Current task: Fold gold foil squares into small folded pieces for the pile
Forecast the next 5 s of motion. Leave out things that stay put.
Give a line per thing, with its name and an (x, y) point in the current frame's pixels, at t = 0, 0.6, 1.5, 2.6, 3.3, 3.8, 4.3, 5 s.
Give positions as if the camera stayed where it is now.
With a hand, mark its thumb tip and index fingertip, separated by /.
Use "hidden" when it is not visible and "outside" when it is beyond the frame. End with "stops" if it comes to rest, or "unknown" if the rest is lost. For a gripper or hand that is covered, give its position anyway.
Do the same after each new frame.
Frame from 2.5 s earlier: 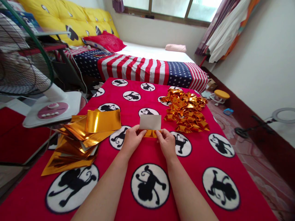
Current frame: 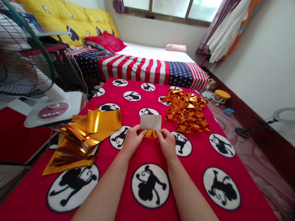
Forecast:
left hand: (146, 131)/(146, 131) (146, 131)/(146, 131) (146, 131)/(146, 129) (143, 127)/(140, 120) (144, 128)/(139, 121) (140, 132)/(139, 124) (142, 134)/(142, 125) (145, 137)/(150, 139)

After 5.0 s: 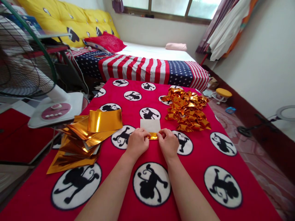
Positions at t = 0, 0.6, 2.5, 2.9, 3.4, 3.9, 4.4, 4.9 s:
gold foil sheet with white backing: (150, 129) (150, 129) (149, 130) (149, 131) (152, 128) (151, 130) (148, 129) (155, 132)
left hand: (146, 137)/(150, 138) (148, 138)/(150, 138) (141, 129)/(143, 128) (147, 137)/(148, 127) (144, 128)/(143, 125) (141, 127)/(141, 124) (139, 125)/(138, 122) (149, 131)/(149, 125)
right hand: (159, 133)/(160, 135) (154, 137)/(158, 134) (157, 133)/(162, 126) (155, 137)/(159, 129) (156, 135)/(156, 135) (164, 133)/(168, 126) (155, 139)/(156, 128) (162, 134)/(161, 135)

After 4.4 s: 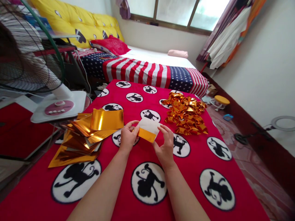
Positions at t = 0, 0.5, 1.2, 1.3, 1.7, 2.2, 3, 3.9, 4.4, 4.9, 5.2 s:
gold foil sheet with white backing: (148, 130) (155, 133) (155, 138) (155, 138) (155, 142) (154, 140) (154, 141) (152, 138) stops
left hand: (140, 126)/(139, 123) (150, 131)/(149, 125) (152, 136)/(153, 139) (152, 136)/(153, 139) (152, 139)/(153, 141) (147, 137)/(150, 138) (137, 127)/(138, 127) (149, 133)/(145, 123) (148, 135)/(148, 130) (148, 133)/(148, 134) (148, 133)/(149, 134)
right hand: (155, 139)/(156, 129) (162, 135)/(161, 136) (158, 138)/(159, 136) (157, 138)/(157, 137) (157, 140)/(156, 143) (162, 139)/(159, 141) (167, 134)/(166, 135) (162, 133)/(166, 129) (157, 137)/(158, 133) stops

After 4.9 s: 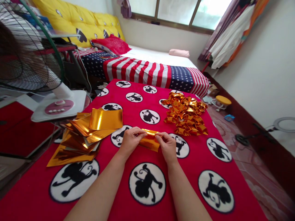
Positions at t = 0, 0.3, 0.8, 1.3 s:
right hand: (156, 136)/(155, 136) (156, 137)/(156, 134) (159, 135)/(160, 135) (159, 135)/(163, 135)

